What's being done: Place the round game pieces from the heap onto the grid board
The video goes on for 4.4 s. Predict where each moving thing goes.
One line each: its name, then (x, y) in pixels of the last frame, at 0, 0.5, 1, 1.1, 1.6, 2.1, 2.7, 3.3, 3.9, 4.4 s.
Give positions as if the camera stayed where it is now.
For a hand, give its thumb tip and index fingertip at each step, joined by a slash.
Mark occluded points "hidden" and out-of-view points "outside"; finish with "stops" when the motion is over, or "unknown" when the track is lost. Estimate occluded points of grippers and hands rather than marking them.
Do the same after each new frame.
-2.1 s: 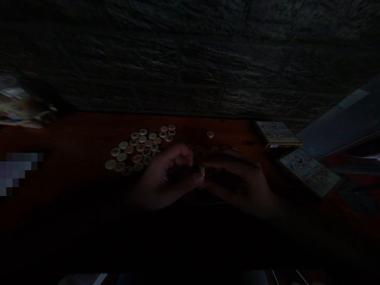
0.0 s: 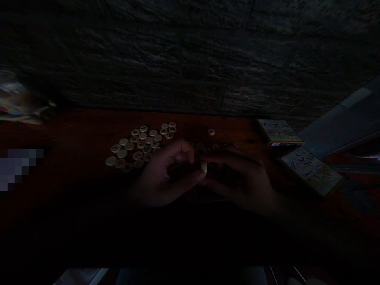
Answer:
round wooden chess piece: (204, 167) (203, 167) (203, 168) (203, 168) (202, 170) (205, 167) (208, 160) (206, 161) (208, 167) (206, 162)
left hand: (204, 172)/(193, 166) (204, 173)/(195, 167) (202, 173)/(193, 167) (202, 173)/(193, 168) (203, 172)/(193, 167) (202, 172)/(194, 164) (203, 163)/(197, 157) (210, 170)/(214, 152) (207, 170)/(216, 159) (208, 167)/(214, 152)
right hand: (202, 181)/(199, 161) (202, 183)/(199, 162) (202, 183)/(199, 162) (202, 182)/(199, 162) (201, 182)/(199, 162) (205, 178)/(202, 162) (208, 171)/(209, 163) (212, 174)/(205, 165) (206, 173)/(208, 167) (206, 171)/(208, 160)

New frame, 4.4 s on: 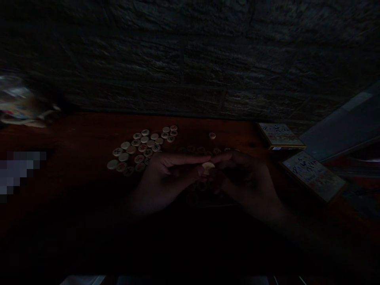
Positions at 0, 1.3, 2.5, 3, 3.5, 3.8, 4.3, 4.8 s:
round wooden chess piece: (208, 167) (209, 174) (211, 171) (211, 174) (209, 173) (206, 176) (204, 174) (207, 185)
left hand: (210, 171)/(215, 157) (208, 172)/(219, 162) (207, 173)/(220, 159) (208, 179)/(223, 161) (209, 180)/(220, 163) (202, 178)/(215, 165) (208, 179)/(214, 165) (198, 168)/(207, 154)
right hand: (207, 176)/(209, 165) (202, 181)/(208, 174) (201, 189)/(208, 174) (204, 185)/(210, 175) (205, 175)/(207, 174) (203, 186)/(203, 175) (207, 172)/(205, 177) (206, 187)/(203, 180)

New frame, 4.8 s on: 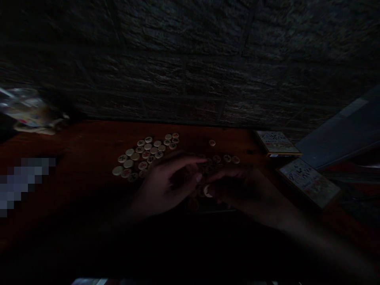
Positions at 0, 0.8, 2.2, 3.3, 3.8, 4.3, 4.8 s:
round wooden chess piece: (208, 191) hidden hidden (204, 204) stops
round wooden chess piece with black character: (246, 171) (246, 171) (246, 171) hidden (205, 158) (209, 146) (211, 162)
left hand: (200, 175)/(208, 162) (198, 176)/(207, 175) (198, 177)/(207, 179) (186, 160)/(194, 159) (200, 161)/(201, 161) (212, 150)/(211, 143) (209, 163)/(210, 160)
right hand: (207, 193)/(203, 187) (220, 202)/(203, 207) (225, 203)/(198, 206) (227, 157)/(226, 157) (210, 166)/(202, 156) (209, 151)/(206, 144) (211, 162)/(209, 156)

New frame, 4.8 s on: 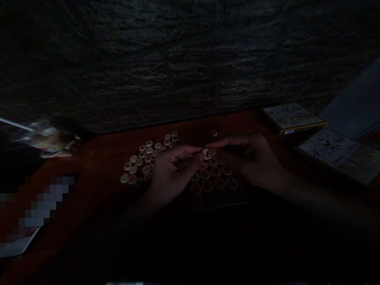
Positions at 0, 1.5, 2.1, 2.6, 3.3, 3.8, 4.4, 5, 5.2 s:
left hand: (207, 155)/(208, 151) (207, 163)/(209, 149) (203, 160)/(213, 152) (206, 159)/(209, 151) (209, 164)/(211, 154) (204, 154)/(207, 153) (211, 165)/(212, 145) (207, 159)/(207, 143) (207, 160)/(206, 143)
right hand: (208, 154)/(204, 148) (206, 159)/(202, 155) (204, 171)/(207, 158) (206, 161)/(203, 156) (204, 162)/(206, 162) (204, 172)/(205, 155) (206, 161)/(208, 151) (209, 156)/(208, 147) (208, 157)/(207, 147)

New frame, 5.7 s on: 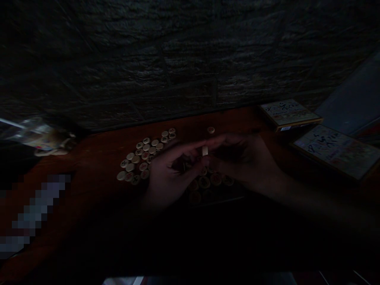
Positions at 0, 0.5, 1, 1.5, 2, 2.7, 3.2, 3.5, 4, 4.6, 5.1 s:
round wooden chess piece with black character: (205, 151) (203, 154) (202, 155) (202, 156) (202, 157) stops
left hand: (205, 160)/(208, 143) (206, 156)/(199, 146) (207, 161)/(197, 144) (207, 161)/(196, 142) (206, 161)/(196, 144) stops
right hand: (200, 167)/(202, 149) (201, 170)/(200, 150) (202, 169)/(198, 152) stops

